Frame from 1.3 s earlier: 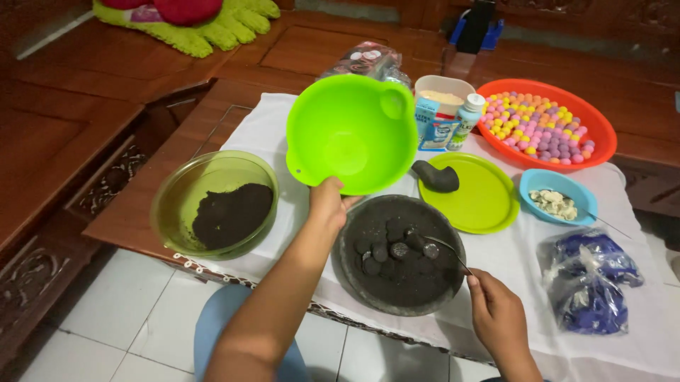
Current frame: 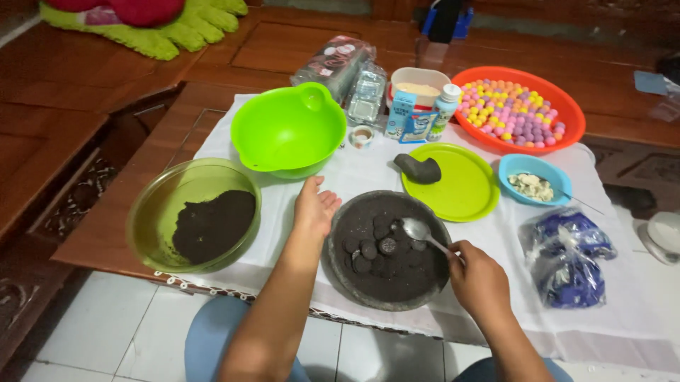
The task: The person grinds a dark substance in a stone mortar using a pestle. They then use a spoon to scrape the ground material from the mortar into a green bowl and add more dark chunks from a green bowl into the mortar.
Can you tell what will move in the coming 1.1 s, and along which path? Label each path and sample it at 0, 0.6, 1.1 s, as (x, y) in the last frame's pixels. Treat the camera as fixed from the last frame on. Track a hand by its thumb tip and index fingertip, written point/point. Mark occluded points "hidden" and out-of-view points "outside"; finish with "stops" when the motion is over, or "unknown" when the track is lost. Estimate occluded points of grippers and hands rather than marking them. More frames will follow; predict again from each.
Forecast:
left hand: (318, 179)/(322, 180) (361, 175)/(361, 170) (411, 157)/(402, 166)

